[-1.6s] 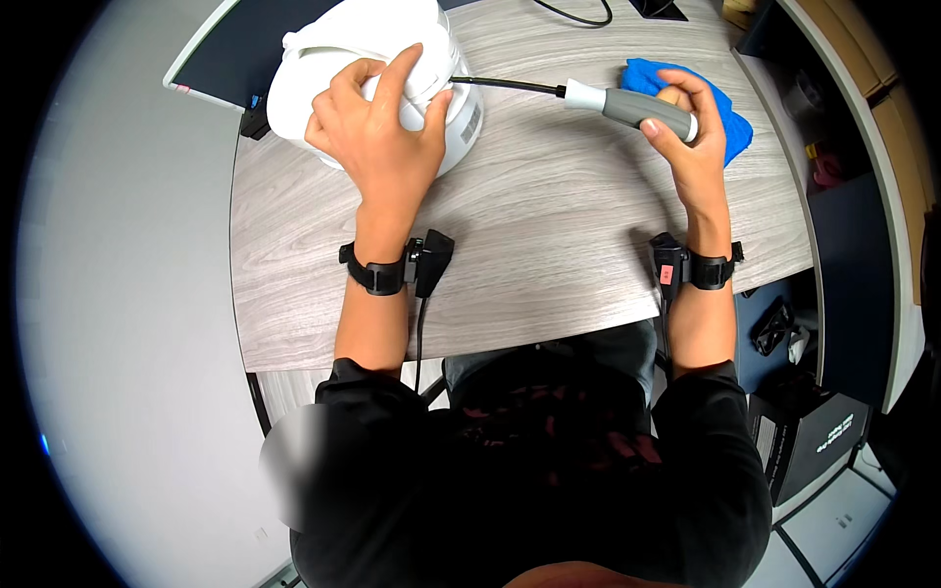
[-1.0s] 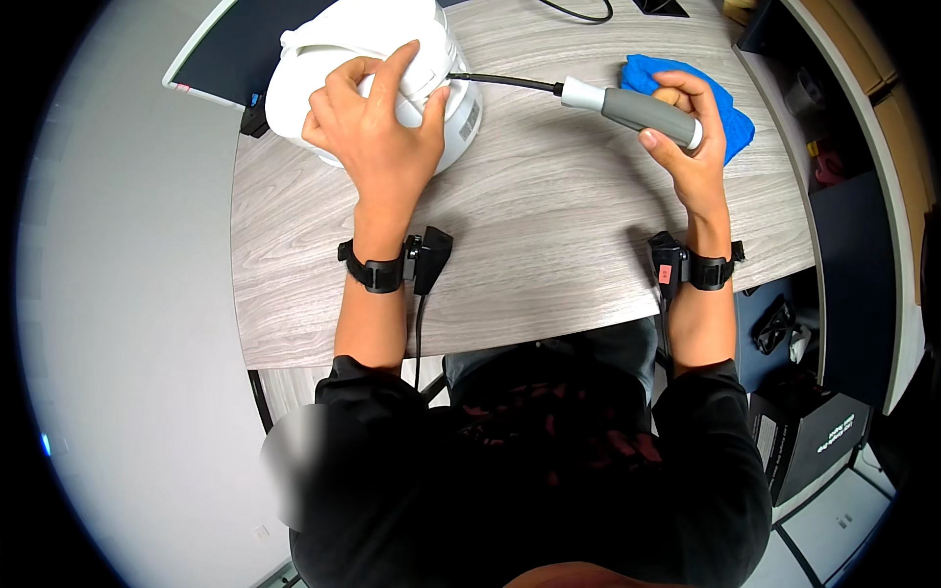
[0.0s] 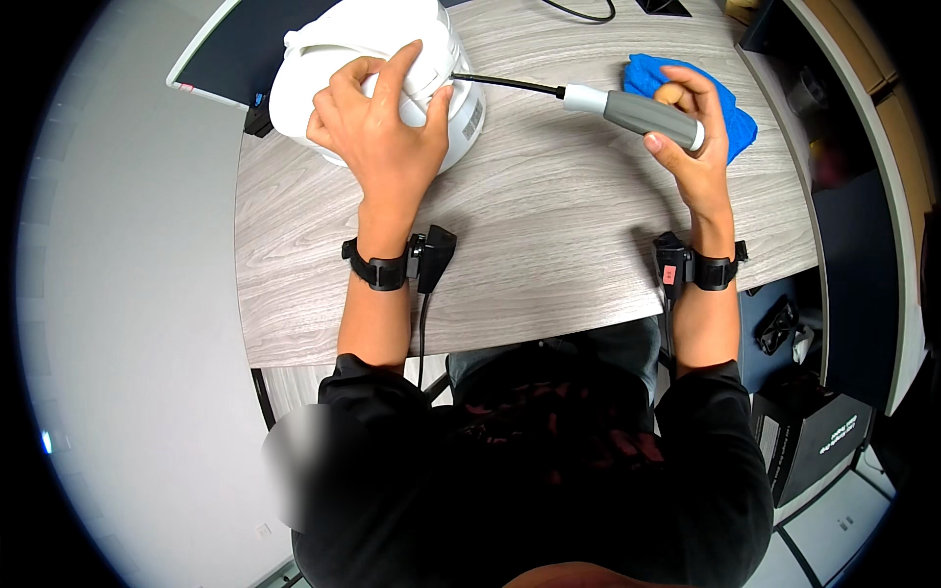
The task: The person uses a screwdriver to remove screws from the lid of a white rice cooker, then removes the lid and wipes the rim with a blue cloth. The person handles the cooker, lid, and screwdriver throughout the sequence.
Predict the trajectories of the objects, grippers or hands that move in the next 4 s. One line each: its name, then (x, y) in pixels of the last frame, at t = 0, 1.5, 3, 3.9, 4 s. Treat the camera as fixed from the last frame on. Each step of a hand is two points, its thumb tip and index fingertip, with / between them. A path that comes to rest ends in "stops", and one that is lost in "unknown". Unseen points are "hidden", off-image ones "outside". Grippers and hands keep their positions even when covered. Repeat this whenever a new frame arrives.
gray-handled screwdriver: (601, 101) (609, 100) (623, 119) (720, 103) (724, 101)
left hand: (447, 90)/(423, 49) (447, 90)/(432, 48) (460, 74)/(454, 65) (639, 157)/(639, 151) (645, 159)/(645, 152)
right hand: (644, 126)/(661, 68) (664, 95)/(649, 68) (644, 112)/(641, 88) (704, 110)/(689, 110) (703, 105)/(689, 106)

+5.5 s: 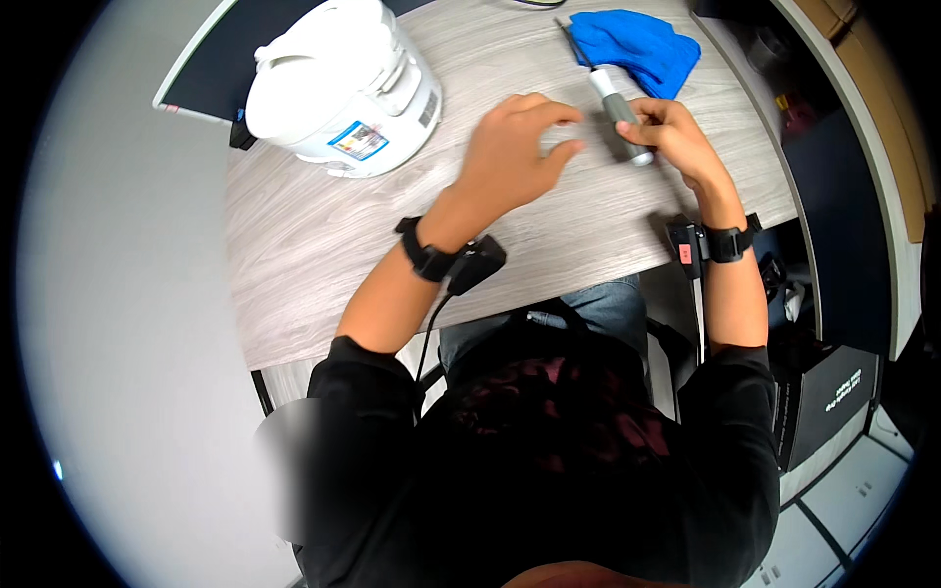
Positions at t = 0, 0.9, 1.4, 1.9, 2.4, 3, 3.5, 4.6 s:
white rice cooker body: (357, 100) (374, 91) (405, 85) stops
white rice cooker lid: (316, 69) (327, 56) (373, 41) (370, 50) stops
gray-handled screwdriver: (607, 91) (550, 66) (542, 59) stops
white plastic hinge cover: (400, 85) (400, 85) (400, 85) (399, 116) (397, 116) (393, 117) (399, 116) (388, 121)
left hand: (573, 146)/(574, 119) (389, 114)/(334, 79) (385, 116)/(341, 69) (382, 132)/(361, 114) (388, 133)/(370, 116) (376, 130)/(361, 117) (376, 123)/(368, 119) (370, 133)/(356, 120)
right hand: (614, 124)/(615, 119) (554, 80)/(571, 69) (499, 83)/(499, 64) (441, 111)/(439, 88) (428, 96)/(433, 90) (427, 98)/(431, 92) (431, 97)/(434, 90) (427, 108)/(426, 97)

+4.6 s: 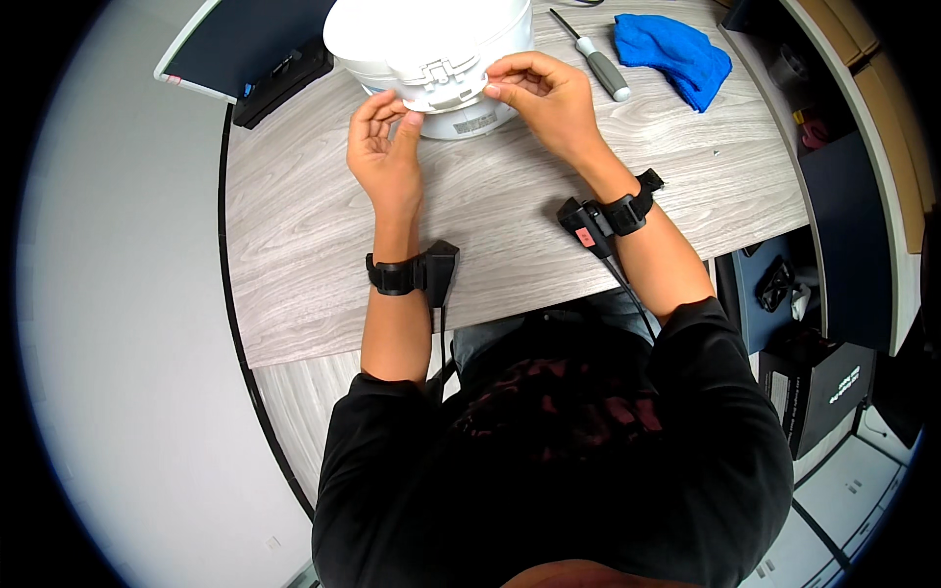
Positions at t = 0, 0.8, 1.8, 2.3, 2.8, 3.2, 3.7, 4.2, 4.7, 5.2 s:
white rice cooker body: (440, 68) (440, 68) (440, 68) (440, 68) (440, 68) (440, 68) (440, 68) (440, 68) (445, 55) (475, 84)
white rice cooker lid: (425, 21) (425, 21) (425, 21) (425, 21) (425, 21) (425, 21) (425, 21) (425, 21) (420, 10) (460, 37)
white plastic hinge cover: (445, 97) (441, 102) (436, 106) (437, 121) (483, 123) (705, 107) (724, 116) (732, 124) stops
left hand: (415, 109)/(399, 95) (416, 110)/(404, 97) (428, 123)/(411, 106) (424, 127)/(410, 113) (455, 140)/(438, 109) (631, 123)/(623, 79) (625, 147)/(625, 114) (504, 87)/(499, 59) (480, 61)/(411, 7) (398, 129)/(364, 48)
right hand: (485, 88)/(483, 77) (483, 92)/(482, 81) (488, 99)/(486, 83) (492, 111)/(483, 99) (523, 122)/(519, 102) (708, 117)/(710, 110) (725, 137)/(725, 132) (627, 90)/(622, 68) (518, 46)/outside (569, 44)/outside

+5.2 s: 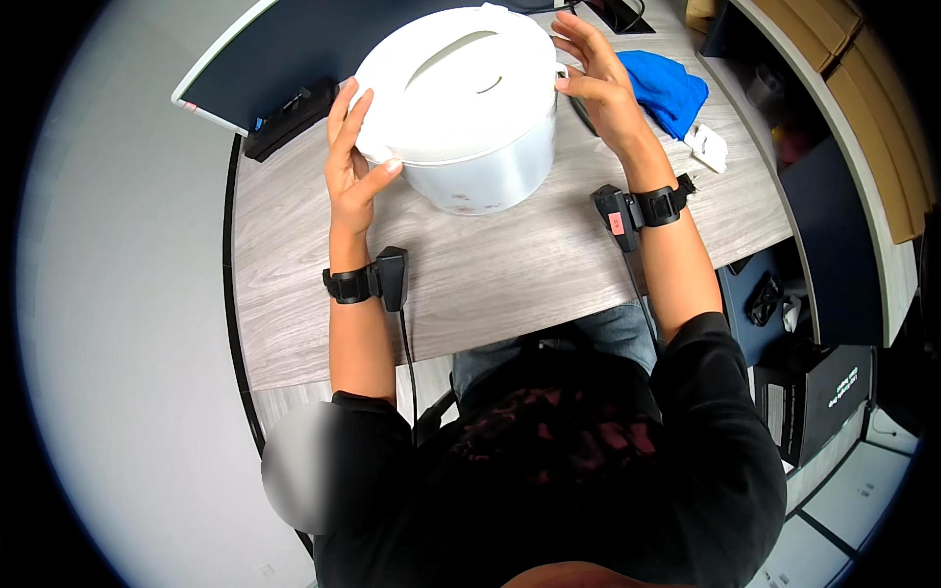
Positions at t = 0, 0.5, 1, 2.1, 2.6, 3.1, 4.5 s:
left hand: (401, 166)/(372, 91) (399, 161)/(334, 100) (398, 163)/(346, 100) stops
right hand: (552, 85)/(556, 16) (551, 113)/(540, 26) (561, 115)/(539, 27) (555, 101)/(536, 37) (552, 101)/(540, 30) (555, 99)/(536, 25) (556, 77)/(532, 23)

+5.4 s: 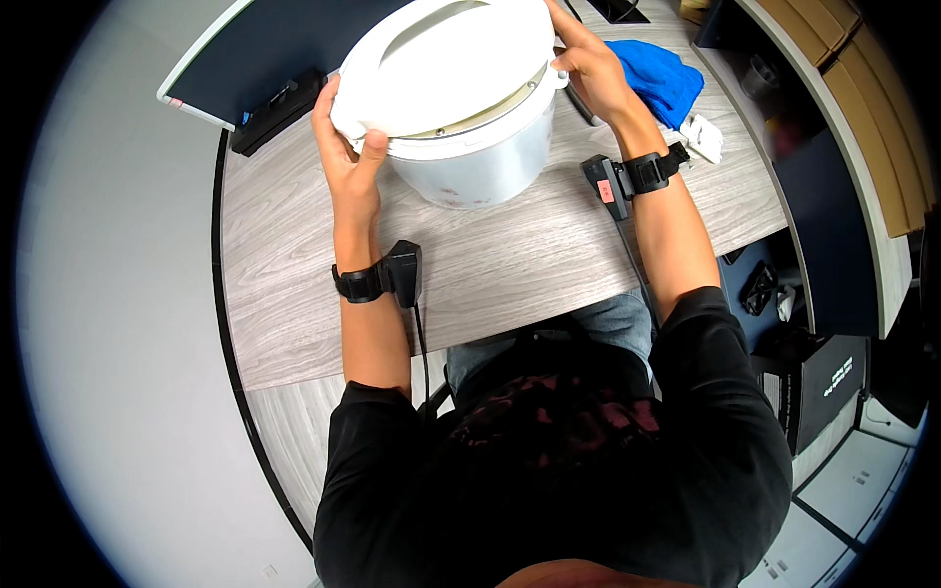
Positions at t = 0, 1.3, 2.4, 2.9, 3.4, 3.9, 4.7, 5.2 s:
white rice cooker body: (463, 122) (463, 122) (463, 122) (463, 122) (463, 122) (463, 110) (456, 100) (452, 99)
white rice cooker lid: (443, 62) (291, 229) (292, 232) (282, 238) stops
gray-handled screwdriver: (579, 104) (579, 104) (579, 104) (573, 97) (580, 84) (610, 107) outside outside
left hand: (394, 132)/(338, 79) (272, 279)/(266, 266) (279, 261)/(270, 243) (500, 213)/(503, 188) (436, 155)/(423, 128) (463, 148)/(445, 116) (464, 93)/(472, 77) (468, 95)/(469, 90)
right hand: (552, 60)/(529, 1) (323, 208)/(320, 180) (421, 255)/(416, 243) (571, 120)/(599, 97) (591, 98)/(606, 89) (625, 11)/(607, 28) outside outside

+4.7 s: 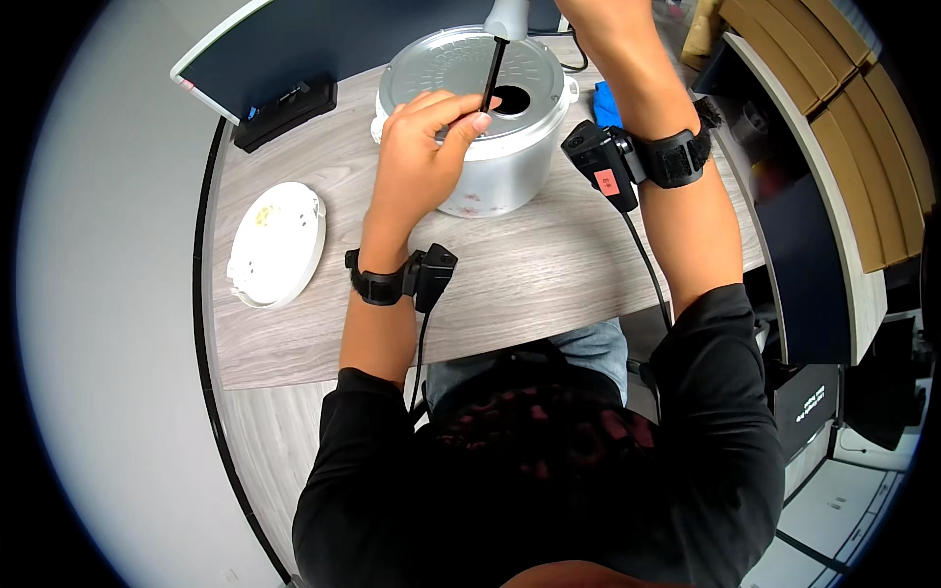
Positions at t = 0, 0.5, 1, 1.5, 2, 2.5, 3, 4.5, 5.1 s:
gray-handled screwdriver: (506, 21) (497, 24) outside (483, 8) (469, 17) (481, 16) (493, 14) (496, 20) (507, 34)
right hand: outside outside (438, 30)/(459, 21) (448, 35)/(462, 12) (447, 10)/outside (479, 14)/outside (475, 12)/outside (480, 11)/outside (490, 2)/outside

